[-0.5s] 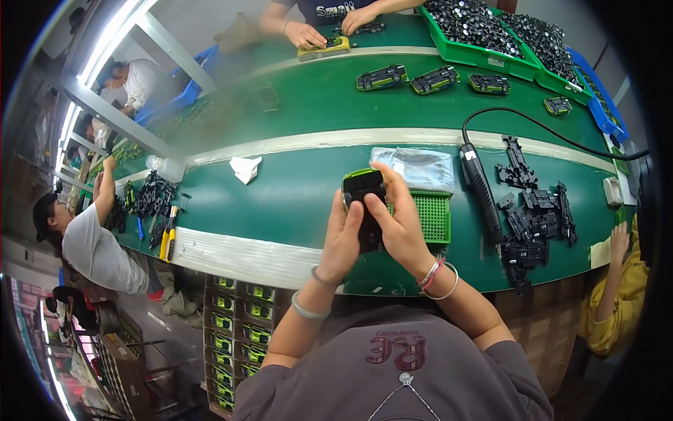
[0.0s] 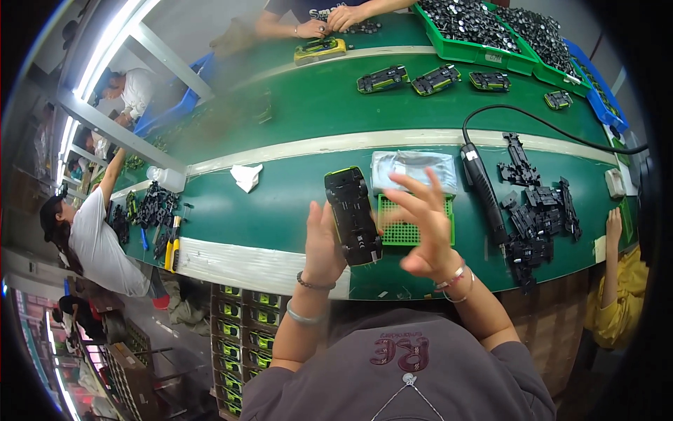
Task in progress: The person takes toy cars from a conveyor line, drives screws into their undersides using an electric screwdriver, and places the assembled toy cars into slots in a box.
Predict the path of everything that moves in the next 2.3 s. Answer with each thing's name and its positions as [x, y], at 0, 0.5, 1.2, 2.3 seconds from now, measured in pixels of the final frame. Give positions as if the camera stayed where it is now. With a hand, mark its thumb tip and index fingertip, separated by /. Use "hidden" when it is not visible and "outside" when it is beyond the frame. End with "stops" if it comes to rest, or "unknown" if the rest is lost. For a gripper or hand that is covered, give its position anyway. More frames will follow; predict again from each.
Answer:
lime green and black toy car: [353, 216] [378, 217] [314, 119] [279, 122]
left hand: [315, 199]/[357, 191] [360, 217]/[372, 191] [307, 135]/[313, 109] [274, 138]/[279, 119]
right hand: [385, 265]/[384, 183] [400, 239]/[408, 160] [501, 177]/[506, 152] [543, 215]/[538, 198]

